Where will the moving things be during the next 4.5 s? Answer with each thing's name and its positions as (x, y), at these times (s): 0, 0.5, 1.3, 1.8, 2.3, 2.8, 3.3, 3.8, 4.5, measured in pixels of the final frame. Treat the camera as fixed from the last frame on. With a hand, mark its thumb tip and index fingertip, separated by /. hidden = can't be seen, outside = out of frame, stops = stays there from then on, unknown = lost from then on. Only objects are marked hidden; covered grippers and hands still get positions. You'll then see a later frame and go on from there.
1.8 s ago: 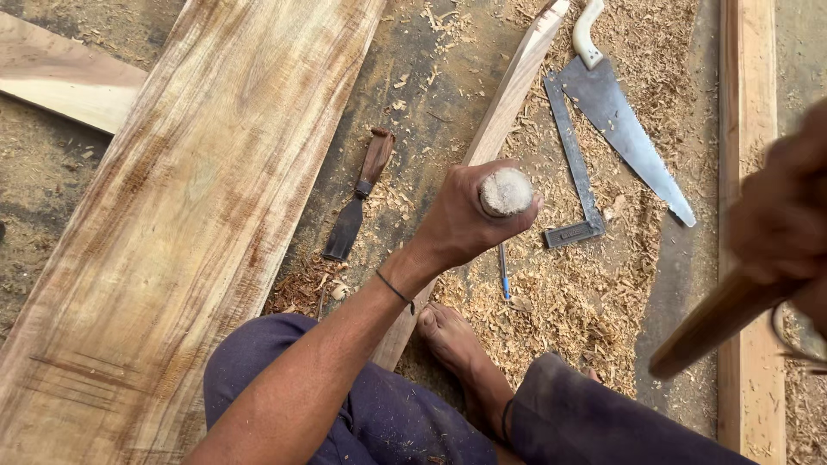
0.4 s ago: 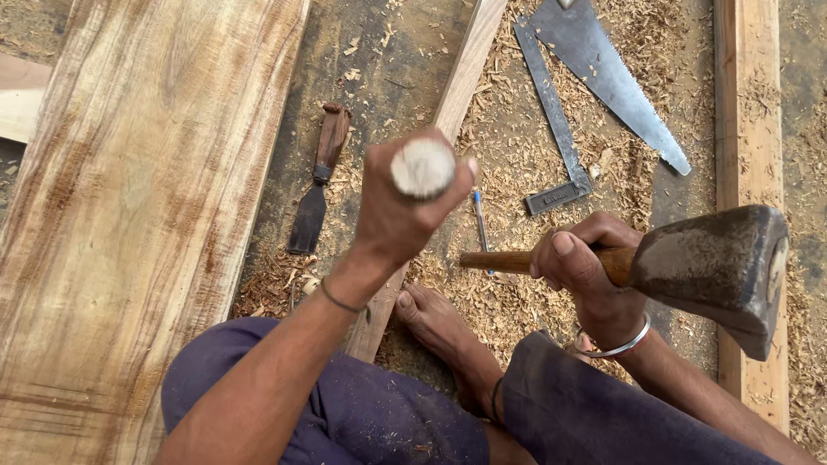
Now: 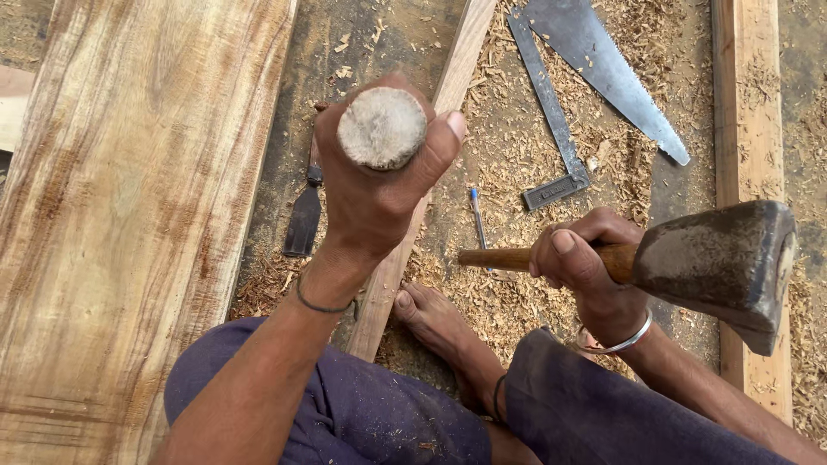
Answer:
chisel with round, worn wooden handle: (382, 129) (399, 130) (460, 142) (465, 149) (466, 161) (465, 165) (441, 193) (480, 87) (418, 116)
iron adze hammer with wooden handle: (633, 264) (675, 256) (636, 268) (704, 240) (759, 245) (602, 144) (535, 195) (618, 262) (642, 248)
left hand: (449, 129)/(431, 158) (455, 132)/(435, 154) (509, 158)/(487, 159) (513, 170)/(490, 169) (515, 189)/(491, 178) (510, 190)/(487, 182) (491, 212)/(479, 176) (516, 95)/(506, 107) (475, 122)/(456, 141)
right hand: (568, 235)/(570, 255) (616, 220)/(616, 241) (576, 243)/(572, 260) (779, 155)/(742, 222) (397, 281)/(401, 289) (574, 204)/(559, 205) (505, 238)/(516, 229) (550, 247)/(557, 268) (584, 223)/(591, 251)

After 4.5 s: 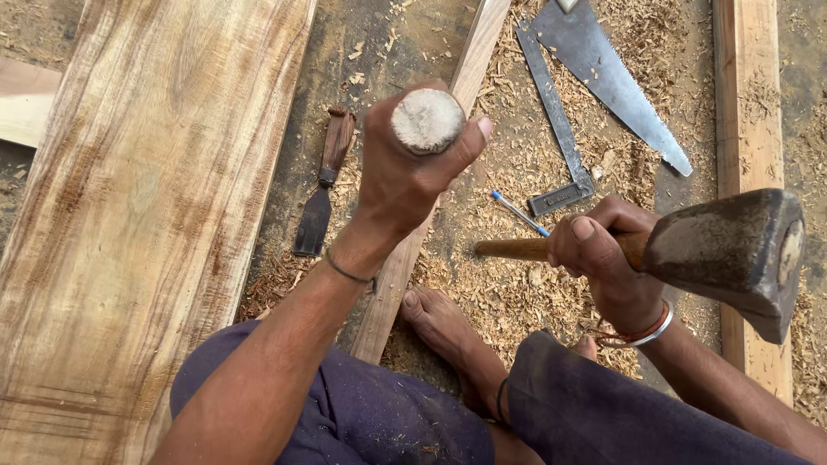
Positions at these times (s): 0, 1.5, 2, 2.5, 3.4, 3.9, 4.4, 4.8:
chisel with round, worn wooden handle: (428, 121) (502, 171) (474, 143) (481, 148) (460, 175) (477, 162) (474, 162) (452, 213)
iron adze hammer with wooden handle: (642, 252) (640, 256) (637, 255) (653, 256) (552, 168) (769, 110) (766, 212) (597, 162)
left hand: (483, 128)/(464, 146) (540, 188)/(519, 175) (525, 158)/(509, 152) (522, 165)/(505, 156) (516, 182)/(507, 155) (516, 176)/(499, 168) (514, 175)/(491, 171) (498, 220)/(472, 221)
right hand: (586, 228)/(592, 255) (582, 225)/(583, 254) (580, 229)/(583, 258) (706, 201)/(693, 248) (506, 238)/(514, 261) (395, 281)/(386, 293) (438, 267)/(459, 293) (574, 212)/(584, 244)

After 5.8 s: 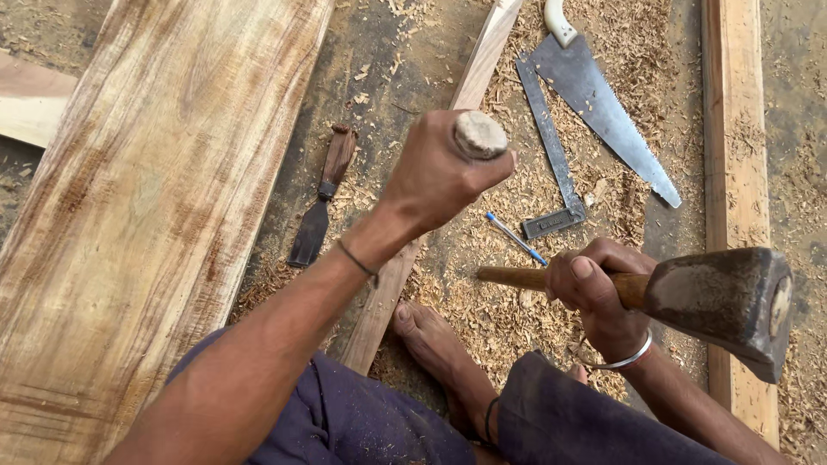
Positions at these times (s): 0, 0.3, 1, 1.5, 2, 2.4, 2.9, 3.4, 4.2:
chisel with round, worn wooden handle: (479, 134) (454, 134) (461, 142) (459, 142) (463, 142) (467, 144) (494, 173) (471, 159) (469, 160)
iron adze hammer with wooden handle: (642, 291) (642, 288) (651, 298) (647, 295) (654, 295) (653, 297) (651, 295) (634, 290) (649, 273)
left hand: (503, 154)/(490, 165) (501, 136)/(485, 145) (513, 153)/(494, 161) (508, 150)/(487, 161) (511, 150)/(487, 162) (515, 153)/(490, 164) (532, 183)/(510, 181) (519, 168)/(487, 178) (513, 168)/(491, 175)
right hand: (582, 261)/(588, 293) (583, 257)/(587, 289) (590, 262)/(592, 296) (587, 261)/(590, 295) (593, 261)/(594, 295) (592, 261)/(593, 296) (590, 260)/(589, 293) (577, 258)/(578, 291) (602, 251)/(605, 286)

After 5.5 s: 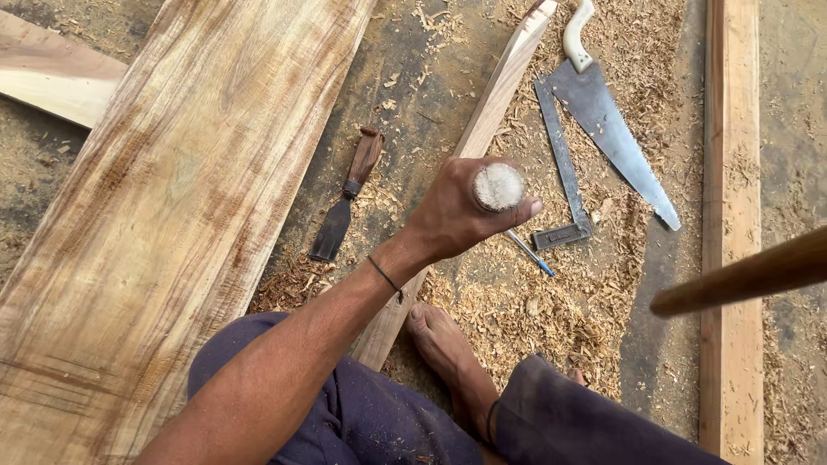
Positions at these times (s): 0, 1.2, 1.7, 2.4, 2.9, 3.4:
chisel with round, worn wooden handle: (498, 187) (481, 213) (490, 154) (512, 174) (536, 187) (504, 168)
iron adze hammer with wooden handle: (762, 273) (625, 260) (640, 308) (657, 295) (660, 294) (638, 294)
left hand: (538, 209)/(518, 204) (531, 201)/(504, 216) (519, 185)/(503, 194) (549, 187)/(531, 189) (563, 206)/(545, 197) (542, 189)/(522, 185)
right hand: (403, 297)/(397, 304) (558, 270)/(563, 286) (578, 280)/(577, 307) (597, 263)/(596, 295) (593, 269)/(592, 300) (440, 291)/(425, 296)

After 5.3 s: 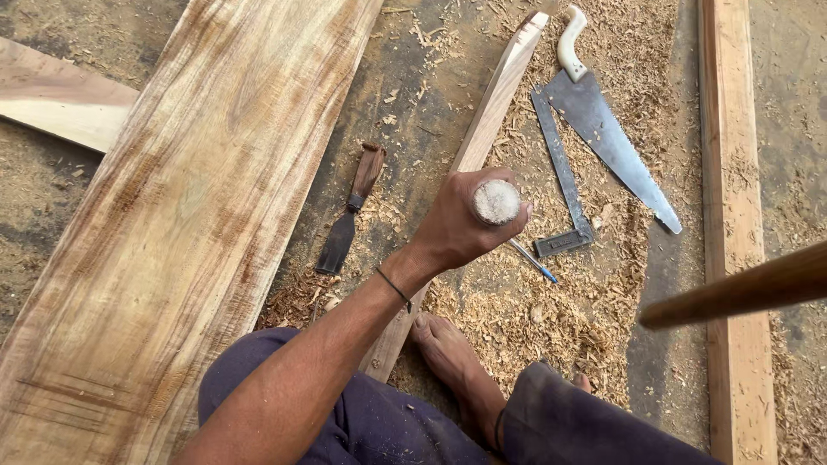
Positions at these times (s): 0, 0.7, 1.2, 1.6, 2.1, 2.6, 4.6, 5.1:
chisel with round, worn wooden handle: (496, 201) (502, 146) (484, 167) (485, 164) (485, 163) (522, 189) hidden (487, 206)
iron adze hammer with wooden handle: (756, 287) (618, 283) (630, 302) (633, 301) (637, 304) (637, 306) (553, 232) (692, 184)
left hand: (528, 212)/(511, 209) (532, 157)/(523, 170) (523, 180)/(508, 187) (527, 172)/(506, 184) (525, 172)/(504, 181) (559, 213)/(535, 206) (537, 237)/(520, 201) (533, 225)/(505, 221)
right hand: (413, 304)/(404, 320) (556, 269)/(562, 294) (570, 275)/(576, 303) (574, 270)/(581, 302) (576, 271)/(582, 303) (580, 276)/(585, 309) (539, 276)/(534, 239) (507, 264)/(503, 269)

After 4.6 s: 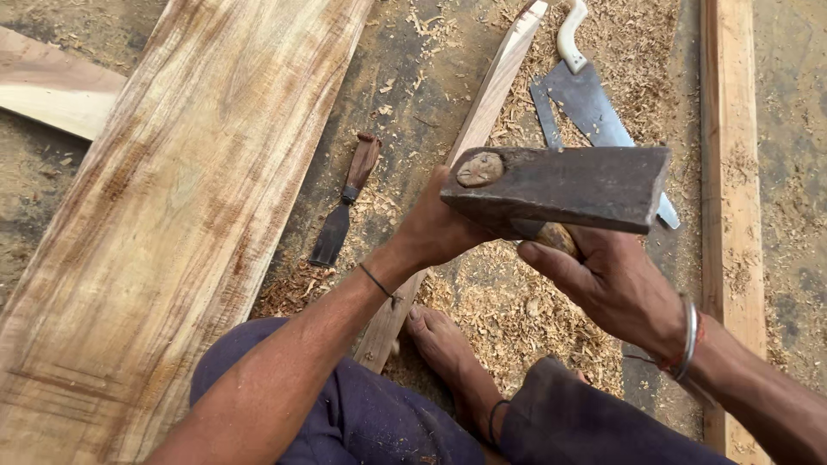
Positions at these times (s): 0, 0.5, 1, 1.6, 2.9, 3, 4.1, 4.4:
chisel with round, worn wooden handle: hidden (484, 199) (502, 109) (478, 150) (483, 151) (484, 150) (497, 175) (495, 178)
iron adze hammer with wooden handle: (549, 226) (691, 178) (603, 276) (643, 311) (651, 309) (650, 310) (655, 275) (698, 161)
left hand: (533, 230)/(517, 194) (529, 218)/(502, 215) (530, 130)/(515, 141) (524, 158)/(504, 169) (527, 160)/(509, 168) (528, 159)/(508, 169) (538, 187)/(517, 188) (534, 193)/(516, 189)
right hand: (534, 270)/(531, 233) (503, 258)/(499, 263) (547, 264)/(553, 283) (583, 280)/(582, 304) (590, 277)/(588, 305) (591, 279)/(588, 307) (428, 286)/(419, 301) (438, 298)/(426, 305)

